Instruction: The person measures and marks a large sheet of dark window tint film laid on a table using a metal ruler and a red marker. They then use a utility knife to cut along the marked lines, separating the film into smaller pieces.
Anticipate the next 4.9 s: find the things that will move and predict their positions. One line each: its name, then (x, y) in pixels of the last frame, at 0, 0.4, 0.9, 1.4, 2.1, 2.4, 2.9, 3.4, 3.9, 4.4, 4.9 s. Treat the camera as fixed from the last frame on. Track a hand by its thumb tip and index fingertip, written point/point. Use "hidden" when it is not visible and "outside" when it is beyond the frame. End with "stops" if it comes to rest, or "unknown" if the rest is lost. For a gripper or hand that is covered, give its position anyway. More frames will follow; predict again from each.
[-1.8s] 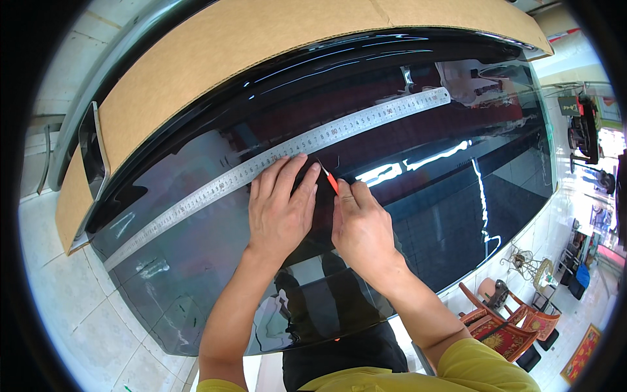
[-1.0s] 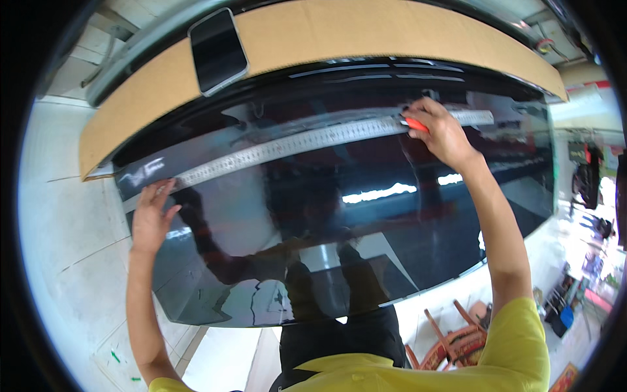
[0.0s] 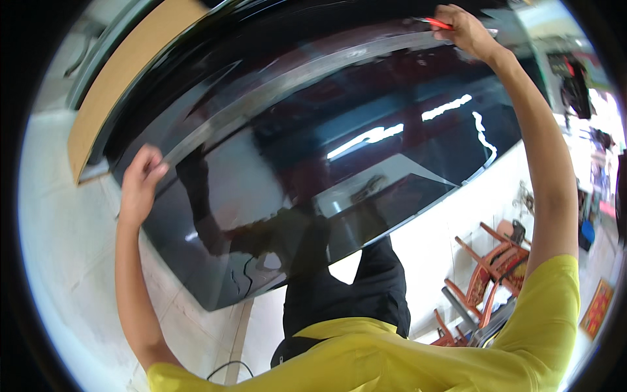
long steel ruler: (299, 76) (414, 234) (438, 221) (486, 184) (490, 160) (502, 184) (505, 184) (507, 172) (514, 191) (513, 189) (526, 192)
red utility knife: (440, 24) (491, 236) (446, 266) (473, 212) hidden hidden hidden hidden hidden hidden hidden
large dark tint film sheet: (318, 142) (318, 142) (318, 142) (318, 142) (376, 119) (363, 103) (368, 104) (372, 116) (366, 138) (353, 140) (358, 120)
left hand: (162, 170)/(153, 168) (276, 214)/(275, 205) (458, 193)/(470, 183) (290, 5)/outside outside (281, 1)/outside outside outside outside (266, 4)/outside (307, 22)/outside
right hand: (439, 35)/(440, 28) (482, 239)/(485, 234) (432, 271)/(436, 267) (463, 204)/(464, 199) (446, 193)/(449, 198) (443, 199)/(444, 198) (443, 203)/(445, 205) (451, 200)/(452, 205) (453, 204)/(456, 208) (459, 206)/(461, 211) (455, 208)/(455, 203)

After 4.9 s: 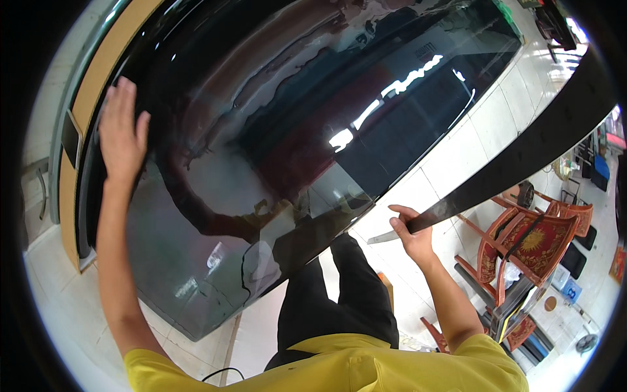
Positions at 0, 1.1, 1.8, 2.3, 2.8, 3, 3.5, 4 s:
long steel ruler: (495, 176) (297, 208) (312, 158) (328, 174) (336, 190) (345, 189) stops
large dark tint film sheet: (274, 142) (279, 126) stops
left hand: (142, 113)/(132, 84) (222, 169)/(235, 160) (241, 97)/(251, 112) (223, 81)/(214, 57) unknown
right hand: (391, 221)/(391, 213) (386, 248)/(391, 246) (400, 237)/(399, 252) (388, 233)/(388, 246) (390, 229)/(389, 242) stops

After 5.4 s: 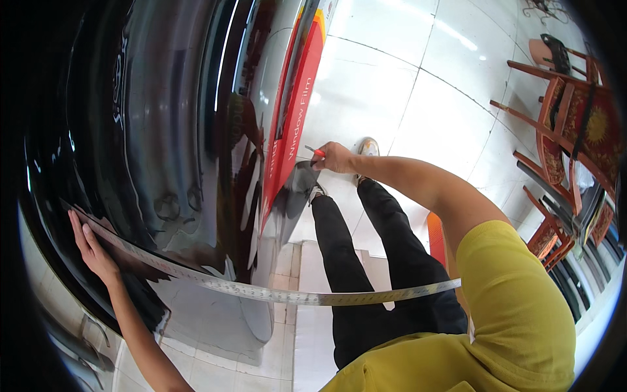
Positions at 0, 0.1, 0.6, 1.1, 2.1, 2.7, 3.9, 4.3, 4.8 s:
long steel ruler: (250, 291) (264, 291) (289, 230) (358, 252) (347, 254) (297, 264) (282, 258) (253, 246) (240, 240)
red utility knife: (318, 153) (330, 158) (451, 221) (491, 256) (502, 261) (509, 255) (508, 253) (516, 249) (497, 257)
large dark tint film sheet: (186, 211) (190, 217) (213, 214) (250, 223) (230, 213) (208, 218) (214, 190) (187, 178) (187, 178)
left hand: (84, 226)/(73, 210) (84, 226)/(73, 210) (82, 213)/(72, 200) (78, 203)/(70, 191) (83, 200)/(74, 189) (87, 207)/(77, 195) (89, 211)/(82, 200) (95, 218)/(88, 209) (98, 224)/(90, 214)
right hand: (317, 171)/(312, 160) (328, 175)/(327, 167) (444, 236)/(443, 230) (477, 271)/(473, 268) (483, 280)/(480, 269) (486, 274)/(493, 267) (491, 268)/(487, 252) (497, 259)/(499, 257) (474, 267)/(474, 265)

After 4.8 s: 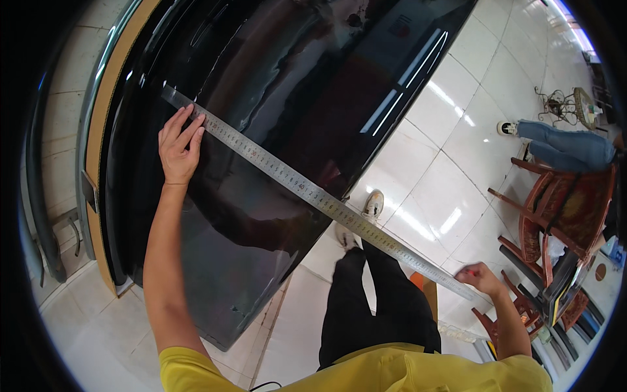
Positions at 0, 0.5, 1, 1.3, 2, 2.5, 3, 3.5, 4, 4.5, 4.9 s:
long steel ruler: (318, 198) (310, 190) (304, 184) (306, 186) (303, 184) (305, 185) (300, 181) (298, 181) (298, 181) (259, 155) (250, 143)
red utility knife: (474, 273) (393, 229) (399, 231) (398, 232) (399, 234) (399, 233) (369, 214) (369, 214) (369, 214) (355, 189) (362, 188)
right hand: (457, 278)/(456, 280) (367, 229)/(376, 240) (372, 228)/(382, 240) (372, 229)/(381, 239) (371, 229)/(382, 241) (372, 229)/(383, 238) (346, 212)/(353, 215) (347, 213)/(351, 213) (354, 214)/(355, 212) (330, 202)/(357, 189) (339, 200)/(366, 192)

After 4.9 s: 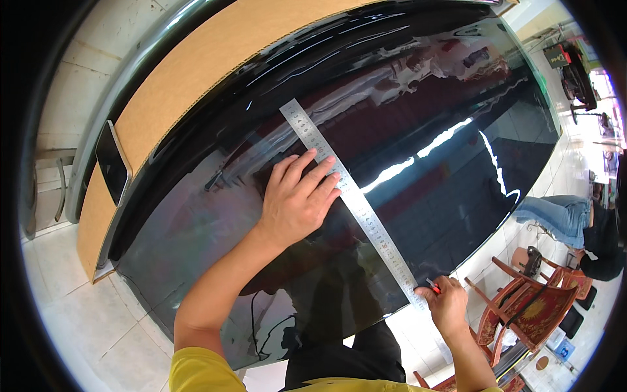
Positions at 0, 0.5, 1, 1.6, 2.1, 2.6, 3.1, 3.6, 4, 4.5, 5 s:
long steel ruler: (369, 221) (365, 214) (367, 217) (371, 222) (371, 222) (370, 220) (378, 235) (383, 249) (371, 253) (389, 278) (305, 345)
red utility knife: (435, 288) (437, 289) (446, 283) (319, 108) (317, 105) (315, 106) (358, 171) (417, 287) (421, 303) (425, 314) (360, 373)
left hand: (333, 192)/(336, 176) (335, 193)/(335, 175) (340, 195)/(336, 173) (343, 192)/(336, 162) (343, 188)/(324, 148) (345, 187)/(324, 152) (343, 187)/(323, 152) (332, 181)/(315, 146) (326, 177)/(307, 142) (312, 166)/(297, 132) (215, 254)/(196, 226)
right hand: (415, 292)/(435, 290) (416, 293)/(435, 291) (426, 279)/(435, 278) (324, 112)/(329, 113) (324, 119)/(332, 123) (323, 123)/(330, 126) (361, 186)/(371, 189) (419, 301)/(424, 293) (426, 320)/(428, 314) (422, 319)/(427, 317) (356, 376)/(363, 372)

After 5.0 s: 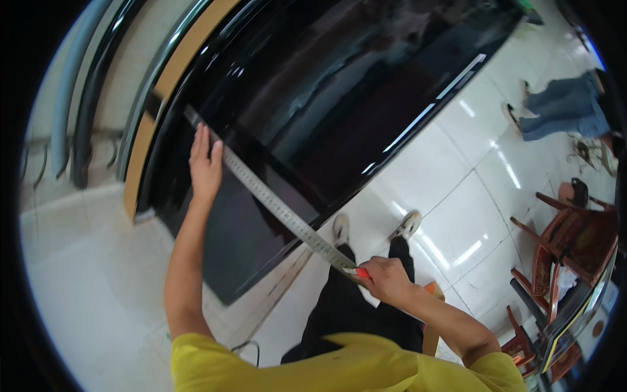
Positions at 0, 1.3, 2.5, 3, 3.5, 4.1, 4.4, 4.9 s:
long steel ruler: (289, 219) (265, 237) (268, 233) (245, 208) (247, 207) (242, 212) stops
red utility knife: (361, 272) (328, 284) (341, 281) (305, 254) (304, 253) (255, 205) (205, 150) (202, 144)
left hand: (218, 143)/(206, 126) (217, 192)/(207, 175) (220, 191)/(210, 174) (219, 194)/(209, 177) (221, 194)/(210, 175) (238, 201)/(215, 174) (241, 205)/(216, 175) (240, 206)/(216, 175)
right hand: (355, 277)/(363, 271) (318, 285)/(328, 287) (331, 278)/(341, 286) (292, 255)/(310, 262) (291, 254)/(310, 262) (248, 212)/(258, 210) (204, 155)/(214, 154) (203, 149)/(212, 150)

